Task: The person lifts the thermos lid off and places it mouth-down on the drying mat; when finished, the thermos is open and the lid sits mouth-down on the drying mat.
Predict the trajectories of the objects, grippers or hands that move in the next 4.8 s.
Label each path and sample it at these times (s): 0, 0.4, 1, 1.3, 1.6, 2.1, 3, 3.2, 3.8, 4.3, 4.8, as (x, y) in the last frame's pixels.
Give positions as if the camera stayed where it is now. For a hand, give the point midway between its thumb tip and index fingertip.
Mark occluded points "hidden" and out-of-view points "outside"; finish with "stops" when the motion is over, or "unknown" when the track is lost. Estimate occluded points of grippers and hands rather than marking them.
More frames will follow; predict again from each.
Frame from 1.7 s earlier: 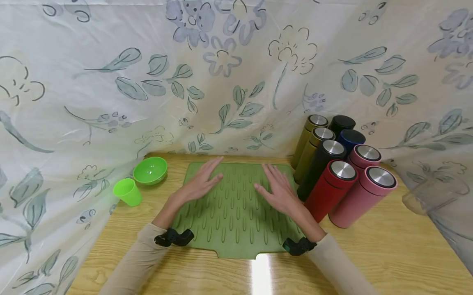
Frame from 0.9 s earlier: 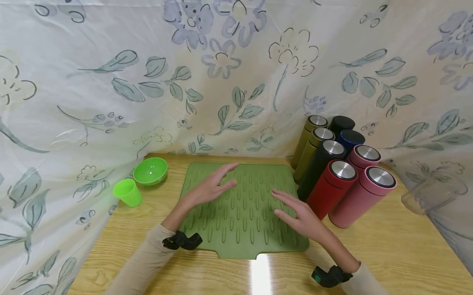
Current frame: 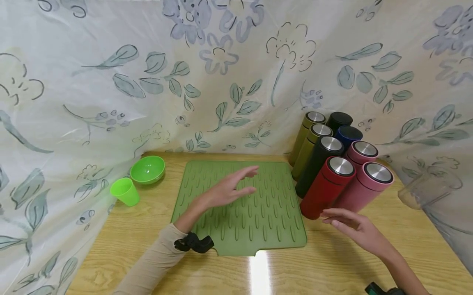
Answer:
pink thermos body: (358, 197) (358, 197) (358, 197) (356, 198) (360, 199) (347, 209) (316, 235) (314, 234) (309, 234) (307, 234) (302, 235)
pink thermos lid with steel top: (376, 175) (376, 175) (376, 175) (377, 176) (381, 178) (354, 189) (283, 221) (278, 221) (271, 223) (271, 223) (266, 223)
left hand: (259, 177) (264, 181) (266, 182) (267, 184) (267, 185) (269, 193) (277, 232) (275, 231) (269, 233) (269, 233) (266, 231)
right hand: (332, 218) (381, 208) (363, 198) (358, 197) (362, 200) unknown

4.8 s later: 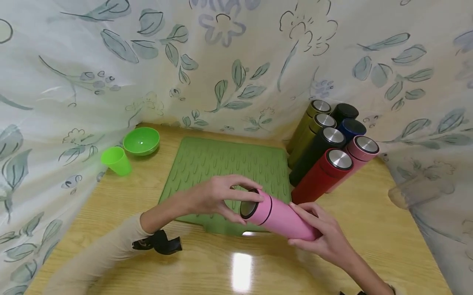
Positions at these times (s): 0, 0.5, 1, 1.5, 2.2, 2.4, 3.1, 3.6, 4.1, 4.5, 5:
pink thermos body: (290, 222) (288, 220) (288, 221) (284, 216) (279, 217) (279, 214) (276, 215) (273, 216) stops
pink thermos lid with steel top: (256, 206) (253, 205) (254, 207) (250, 202) (246, 202) (246, 201) (245, 202) (242, 204) stops
left hand: (254, 214) (253, 212) (254, 212) (251, 207) (245, 209) (245, 207) (242, 210) (239, 211) (240, 208) stops
right hand: (289, 224) (288, 223) (288, 224) (285, 220) (279, 221) (279, 219) (278, 219) (275, 220) (273, 219) stops

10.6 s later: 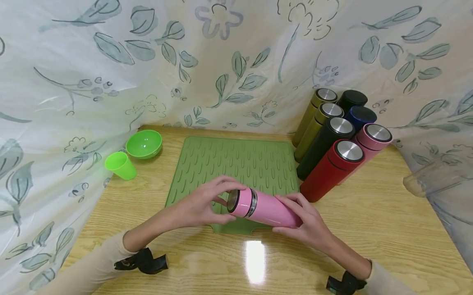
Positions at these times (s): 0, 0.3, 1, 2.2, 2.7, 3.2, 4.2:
pink thermos body: (276, 211) (277, 211) (278, 214) (324, 213) (354, 210) (395, 187) (415, 136)
pink thermos lid with steel top: (239, 202) (240, 201) (230, 194) (196, 150) (195, 147) stops
left hand: (242, 205) (242, 204) (234, 193) (202, 149) (201, 145) stops
right hand: (277, 216) (277, 216) (281, 219) (323, 212) (352, 210) (399, 188) (422, 134)

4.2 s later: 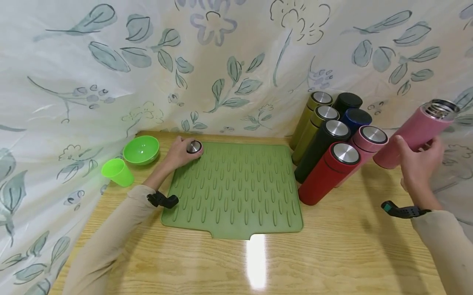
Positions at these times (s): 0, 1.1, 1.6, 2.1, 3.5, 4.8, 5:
pink thermos body: (410, 136) (398, 135) (396, 136) (396, 143) stops
red thermos body: (323, 179) (323, 179) (323, 179) (323, 179) (317, 200) (289, 222) (289, 220)
red thermos lid with steel top: (344, 157) (344, 157) (344, 157) (344, 157) (314, 172) (258, 208) (257, 208)
left hand: (199, 147) (199, 147) (199, 147) (201, 143) (248, 192) (258, 218) (258, 217)
right hand: (416, 134) (404, 132) (403, 132) (419, 139) (317, 195) (289, 224) (290, 222)

